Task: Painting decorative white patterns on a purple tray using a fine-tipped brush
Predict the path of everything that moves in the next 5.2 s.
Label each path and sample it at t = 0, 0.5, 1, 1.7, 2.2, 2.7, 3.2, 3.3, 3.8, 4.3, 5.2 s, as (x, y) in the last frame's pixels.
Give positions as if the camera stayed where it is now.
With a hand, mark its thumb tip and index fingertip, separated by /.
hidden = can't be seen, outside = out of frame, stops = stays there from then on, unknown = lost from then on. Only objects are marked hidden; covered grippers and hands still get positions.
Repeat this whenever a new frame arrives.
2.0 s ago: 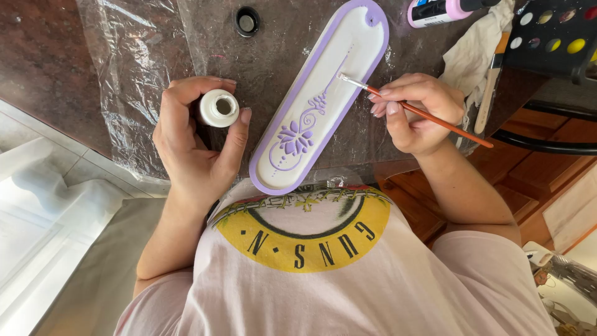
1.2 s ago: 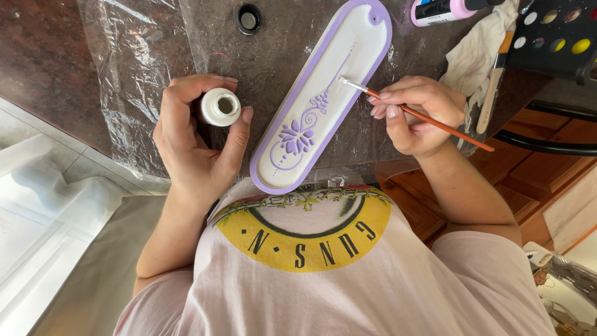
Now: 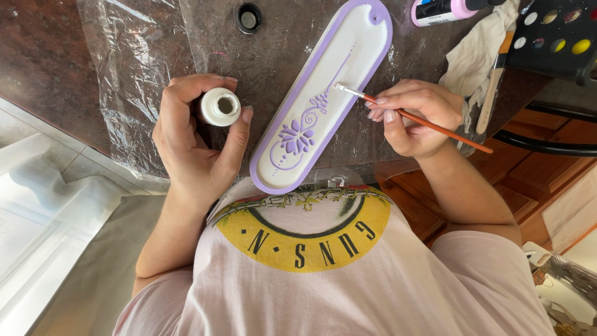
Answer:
orange-handled paintbrush: (414, 119) (425, 108) (427, 108) (430, 99) (433, 96) (438, 88) (441, 87) (444, 86) (455, 86) (427, 94) (414, 130)
open white paint bottle with black label: (218, 109) (221, 109) (222, 110) (224, 110) (224, 112) (224, 111) (224, 112) (225, 112) (226, 113) stops
left hand: (244, 106)/(219, 87) (246, 106)/(221, 87) (247, 107)/(223, 88) (249, 108)/(224, 89) (249, 108)/(224, 89) (249, 108)/(224, 89) (250, 108)/(225, 89) (250, 109)/(225, 90) (253, 111)/(231, 93) stops
right hand: (387, 103)/(381, 103) (398, 94)/(392, 90) (401, 95)/(399, 92) (406, 84)/(401, 80) (408, 83)/(404, 77) (416, 73)/(413, 66) (416, 75)/(409, 68) (420, 72)/(413, 64) (422, 59)/(412, 58) (401, 65)/(391, 69) (384, 105)/(375, 104)

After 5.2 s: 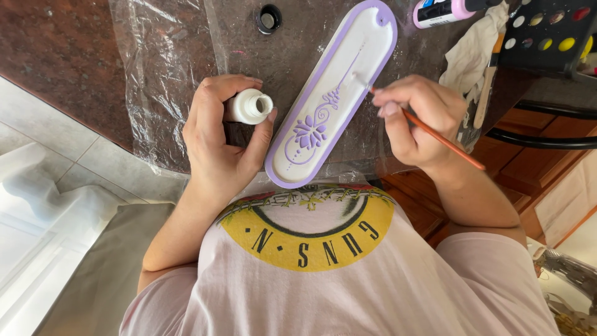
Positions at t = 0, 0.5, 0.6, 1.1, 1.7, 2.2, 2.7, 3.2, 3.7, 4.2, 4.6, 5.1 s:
orange-handled paintbrush: (419, 122) (421, 115) (420, 126) (418, 130) (414, 131) (419, 135) (414, 135) (418, 139) (414, 139) (410, 147) (405, 157) (413, 133)
right hand: (390, 99)/(381, 99) (394, 91)/(385, 91) (389, 102)/(379, 105) (385, 108)/(377, 109) (385, 108)/(375, 107) (388, 110)/(378, 113) (384, 113)/(374, 111) (386, 115)/(378, 116) (385, 115)/(375, 116) (383, 122)/(375, 120) (379, 131)/(371, 129) (385, 108)/(377, 105)

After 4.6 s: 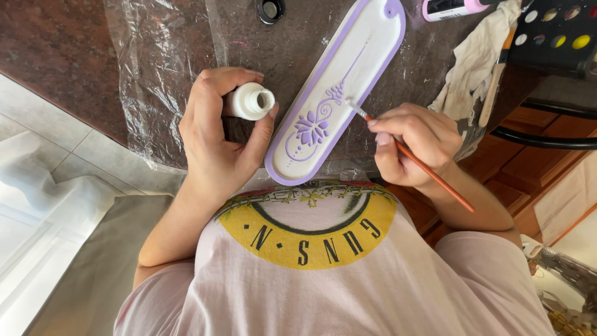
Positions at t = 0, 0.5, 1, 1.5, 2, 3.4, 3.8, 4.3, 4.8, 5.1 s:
orange-handled paintbrush: (410, 156) (420, 131) (451, 107) (442, 95) (438, 118) (422, 176) (405, 180) (442, 110) (434, 113) (424, 133)
open white paint bottle with black label: (244, 102) (245, 104) (245, 103) (246, 104) (245, 104) (265, 108) stops
left hand: (269, 102)/(249, 80) (268, 104)/(251, 83) (269, 102)/(252, 81) (268, 103)/(250, 82) (268, 103)/(250, 82) (278, 110)/(282, 76) (276, 108)/(283, 75) (279, 109)/(278, 78) stops
right hand: (385, 128)/(377, 126) (393, 104)/(383, 101) (426, 73)/(409, 78) (419, 63)/(408, 65) (405, 89)/(397, 94) (384, 155)/(377, 145) (373, 149)/(365, 151) (416, 87)/(408, 83) (414, 91)/(404, 85) (402, 110)/(393, 110)

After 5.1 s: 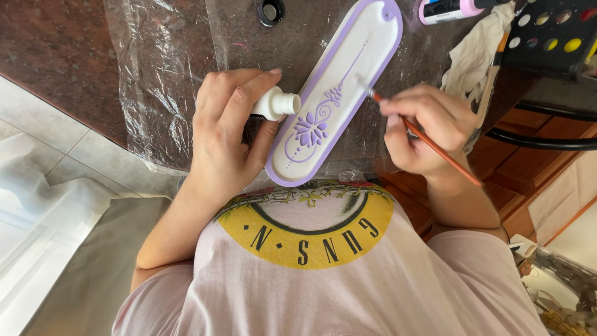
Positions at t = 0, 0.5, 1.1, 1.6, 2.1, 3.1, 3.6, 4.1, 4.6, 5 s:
orange-handled paintbrush: (419, 133) (415, 150) (408, 149) (402, 159) (403, 158) (452, 70) (493, 91) (545, 132) (555, 85) (434, 163)
left hand: (275, 107)/(276, 75) (278, 108)/(276, 75) (276, 108)/(277, 77) (275, 108)/(276, 76) (280, 108)/(277, 77) (278, 109)/(279, 77) (280, 109)/(278, 78) (281, 103)/(265, 77) (282, 107)/(277, 75) (289, 105)/(283, 70)
right hand: (397, 110)/(388, 110) (393, 127)/(383, 124) (390, 124)/(383, 123) (383, 134)/(374, 132) (386, 134)/(378, 133) (399, 78)/(405, 82) (459, 84)/(465, 82) (527, 118)/(516, 120) (503, 68)/(484, 65) (385, 142)/(375, 132)

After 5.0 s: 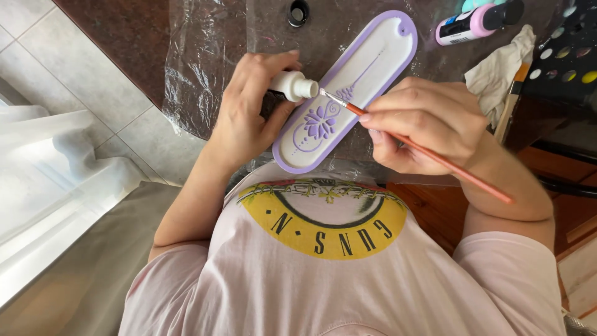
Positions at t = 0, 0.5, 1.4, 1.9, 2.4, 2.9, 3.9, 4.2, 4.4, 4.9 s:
orange-handled paintbrush: (416, 147) (466, 161) (404, 175) (495, 83) (466, 79) (466, 77) (471, 83) (468, 85) (467, 87) (465, 90)
open white paint bottle with black label: (284, 86) (288, 98) (291, 96) (275, 85) (266, 82) stops
left hand: (297, 93)/(295, 61) (303, 113)/(302, 61) (306, 116)/(309, 78) (293, 98)/(276, 67) (285, 91)/(265, 65) stops
right hand: (373, 124)/(366, 117) (402, 128)/(407, 121) (367, 131)/(359, 131) (459, 68)/(456, 64) (436, 67)/(432, 62) (435, 64)/(431, 61) (443, 67)/(437, 67) (440, 70)/(433, 71) (438, 71)/(433, 72) (434, 77)/(431, 75)

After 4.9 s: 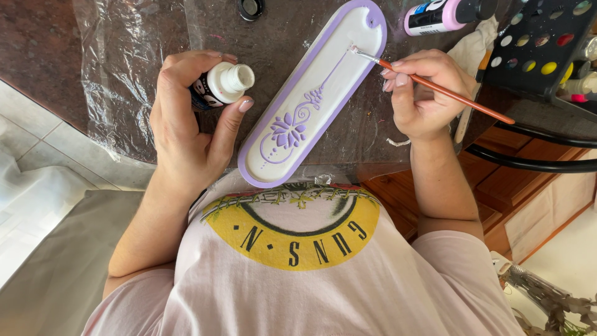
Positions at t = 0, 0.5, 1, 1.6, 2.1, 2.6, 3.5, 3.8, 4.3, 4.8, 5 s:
orange-handled paintbrush: (433, 86) (431, 91) (434, 82) (494, 62) (419, 70) (428, 70) (430, 69) (451, 65) (416, 90) (409, 80) (344, 64)
open white paint bottle with black label: (220, 85) (220, 86) (221, 86) (224, 87) (223, 91) (222, 92) (223, 91) (223, 92) (223, 92) (209, 88) (183, 80)
left hand: (242, 98)/(215, 63) (243, 98)/(216, 64) (243, 98)/(216, 64) (246, 100)/(222, 64) (245, 103)/(221, 69) (245, 102)/(221, 69) (245, 102)/(221, 69) (245, 103)/(220, 71) (244, 103)/(219, 70) (233, 101)/(203, 65) (203, 91)/(168, 49)
right hand: (403, 72)/(399, 68) (400, 75)/(395, 74) (405, 63)/(401, 58) (451, 46)/(449, 43) (382, 52)/(382, 46) (384, 55)/(385, 51) (387, 51)/(385, 46) (419, 48)/(413, 41) (399, 69)/(392, 67) (391, 101)/(370, 86) (343, 122)/(319, 72)

